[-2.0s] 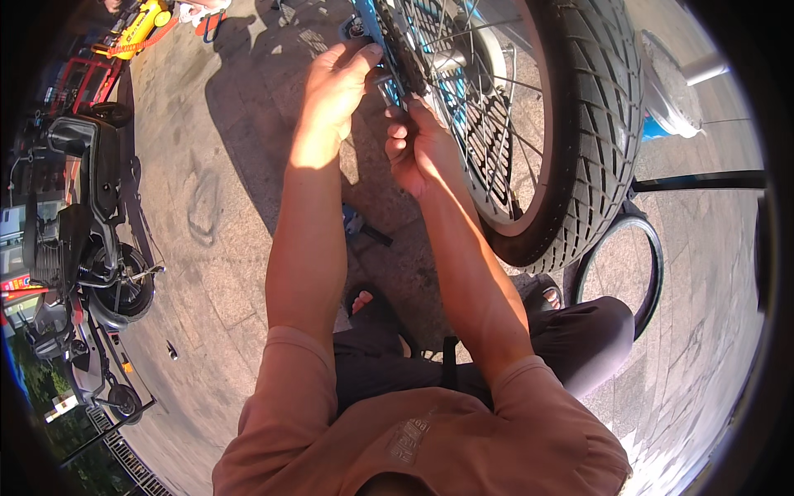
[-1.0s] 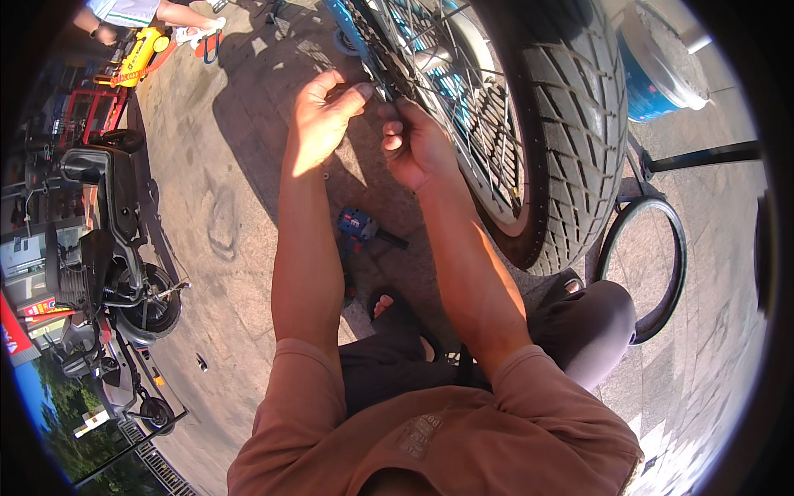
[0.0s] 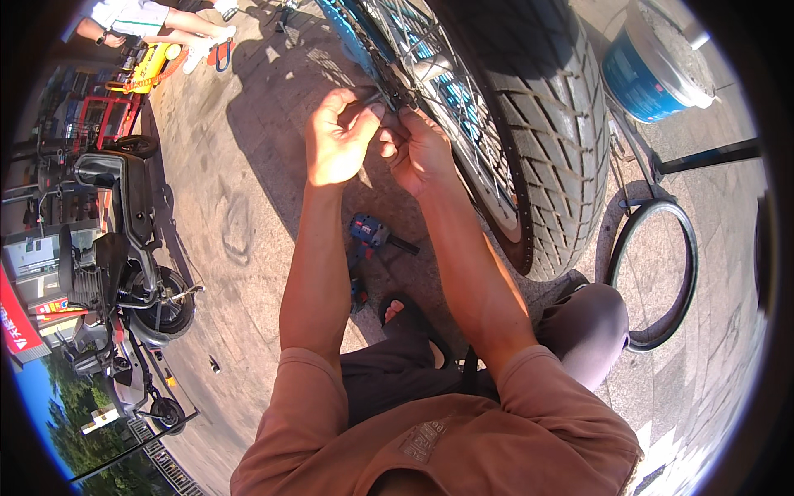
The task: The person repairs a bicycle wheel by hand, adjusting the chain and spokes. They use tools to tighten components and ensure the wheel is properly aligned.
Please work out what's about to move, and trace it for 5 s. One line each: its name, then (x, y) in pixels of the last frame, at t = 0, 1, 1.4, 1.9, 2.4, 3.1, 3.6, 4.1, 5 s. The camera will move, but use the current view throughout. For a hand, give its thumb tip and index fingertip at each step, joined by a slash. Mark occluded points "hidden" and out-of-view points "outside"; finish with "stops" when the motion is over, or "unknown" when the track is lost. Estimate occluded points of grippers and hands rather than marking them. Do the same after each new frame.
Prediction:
left hand: (379, 106)/(374, 95) (381, 115)/(373, 102) (377, 108)/(373, 104) (379, 110)/(372, 103) (376, 105)/(372, 100) (372, 104)/(369, 102) (373, 105)/(371, 99) (373, 109)/(367, 104) (385, 120)/(376, 119)

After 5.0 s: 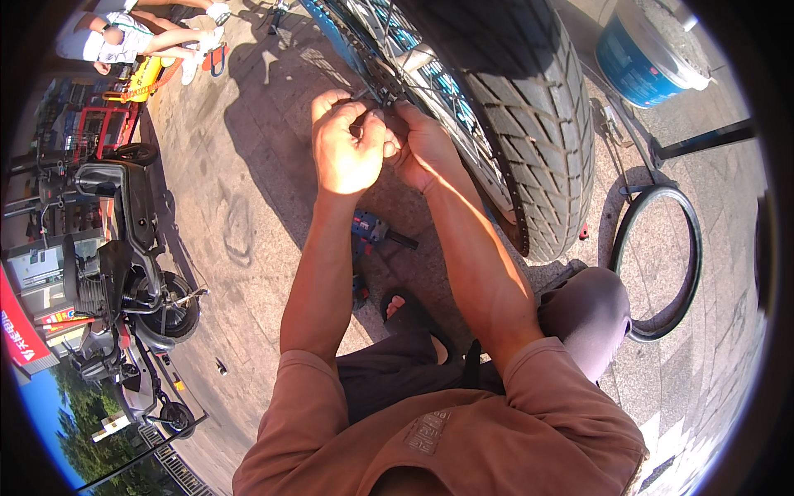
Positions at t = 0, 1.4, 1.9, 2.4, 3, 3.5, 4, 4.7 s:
left hand: (373, 114)/(365, 114) (364, 109)/(357, 107) (382, 108)/(374, 107) (376, 105)/(377, 109) (377, 102)/(377, 105) (371, 102)/(376, 104) (383, 106)/(384, 101) (379, 114)/(374, 114)

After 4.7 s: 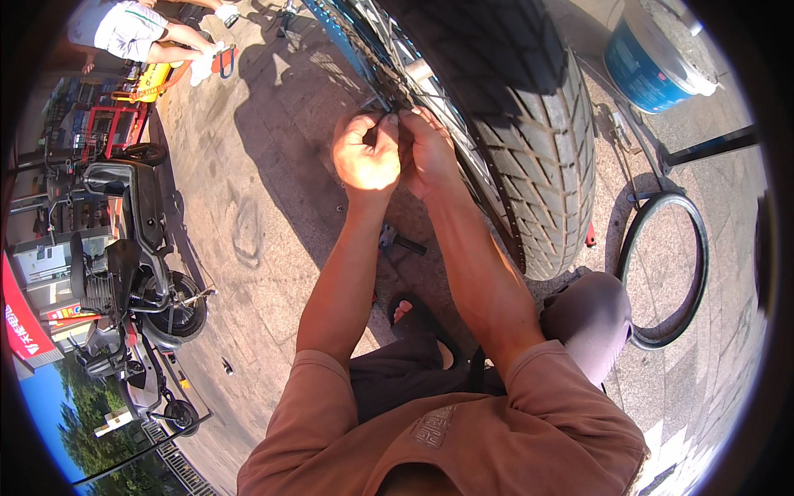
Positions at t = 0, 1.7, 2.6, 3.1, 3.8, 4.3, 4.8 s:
blue bicycle with black-tired spoked wheel: (422, 69) (425, 69) (440, 69) (449, 62) (453, 66) (422, 67) (422, 68)
left hand: (388, 122)/(383, 121) (386, 115)/(385, 115) (374, 106)/(366, 112) (377, 23)/(351, 31) (371, 21)/(344, 31) (361, 25)/(315, 29) (351, 23)/(318, 27)
right hand: (406, 110)/(400, 114) (407, 114)/(398, 116) (425, 115)/(408, 113) (629, 369)/(668, 292) (565, 285)/(676, 191) (503, 253)/(572, 181) (508, 265)/(574, 191)

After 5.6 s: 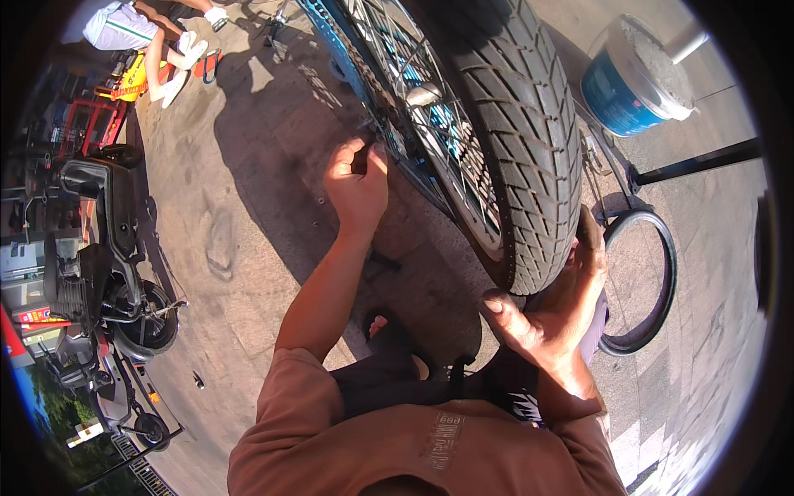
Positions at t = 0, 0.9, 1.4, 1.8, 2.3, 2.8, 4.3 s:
blue bicycle with black-tired spoked wheel: (426, 95) (407, 100) (412, 97) stops
small metal chain tensioner: hidden (367, 128) (382, 134) (387, 138) stops
left hand: (372, 148)/(361, 141) (359, 125)/(355, 116) (380, 135)/(385, 140) (383, 137)/(387, 135) (381, 136)/(383, 134) (377, 137)/(381, 130) (381, 132)/(383, 130)
right hand: (500, 313)/(573, 246) (383, 131)/(366, 144) (387, 135)/(376, 147) (391, 134)/(385, 144) (393, 134)/(391, 141) (392, 135)/(384, 144) (390, 136)/(385, 144)

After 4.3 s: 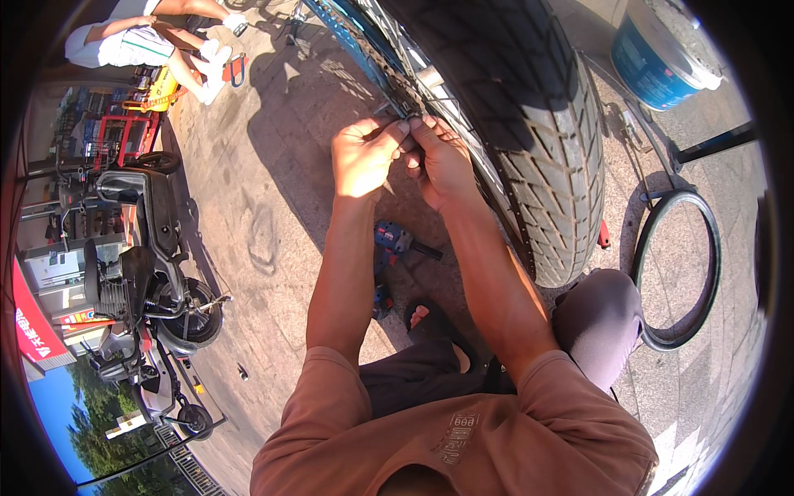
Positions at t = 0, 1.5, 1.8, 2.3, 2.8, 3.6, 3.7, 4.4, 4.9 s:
right hand: (415, 121)/(410, 130) (418, 118)/(415, 126) (419, 116)/(419, 124) (420, 117)/(419, 125) (421, 121)/(421, 125) (430, 119)/(426, 129) (428, 119)/(423, 129) (420, 126)/(413, 128) (418, 134)/(411, 125)

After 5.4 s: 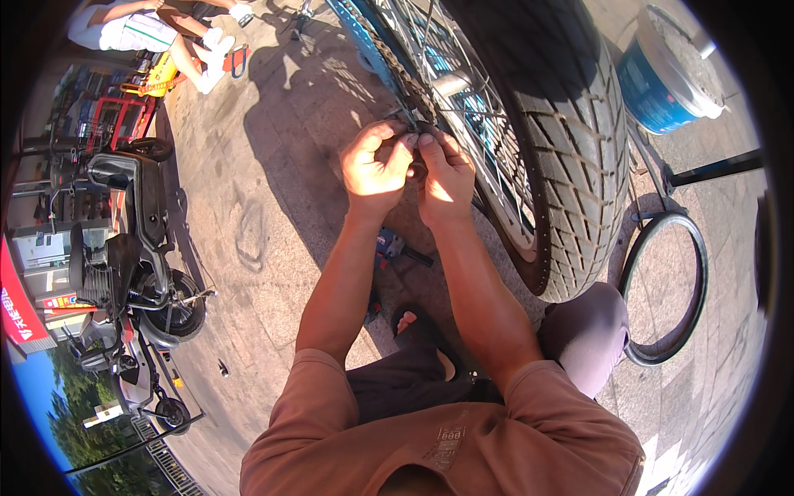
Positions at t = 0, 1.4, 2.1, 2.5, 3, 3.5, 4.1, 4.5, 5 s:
blue bicycle with black-tired spoked wheel: (453, 83) (462, 84) (470, 93) (466, 93) (472, 95) (477, 92) (466, 96) (473, 89) (460, 88)
small metal chain tensioner: (416, 130) (429, 129) (436, 143) (431, 137) (437, 141) (440, 154) (437, 155) (449, 145) (423, 131)
left hand: (408, 137)/(403, 129) (379, 88)/(405, 87) (414, 99)/(429, 99) (418, 105)/(427, 101) (423, 109)/(430, 97) (426, 107)/(431, 101) (423, 111)/(426, 102) (400, 75)/(432, 89) (394, 79)/(425, 88)
right hand: (428, 138)/(421, 128) (437, 133)/(428, 130) (443, 141)/(435, 138) (439, 142)/(429, 129) (441, 148)/(440, 146) (439, 157)/(448, 155) (435, 172)/(434, 161) (460, 157)/(470, 143) (415, 148)/(424, 141)

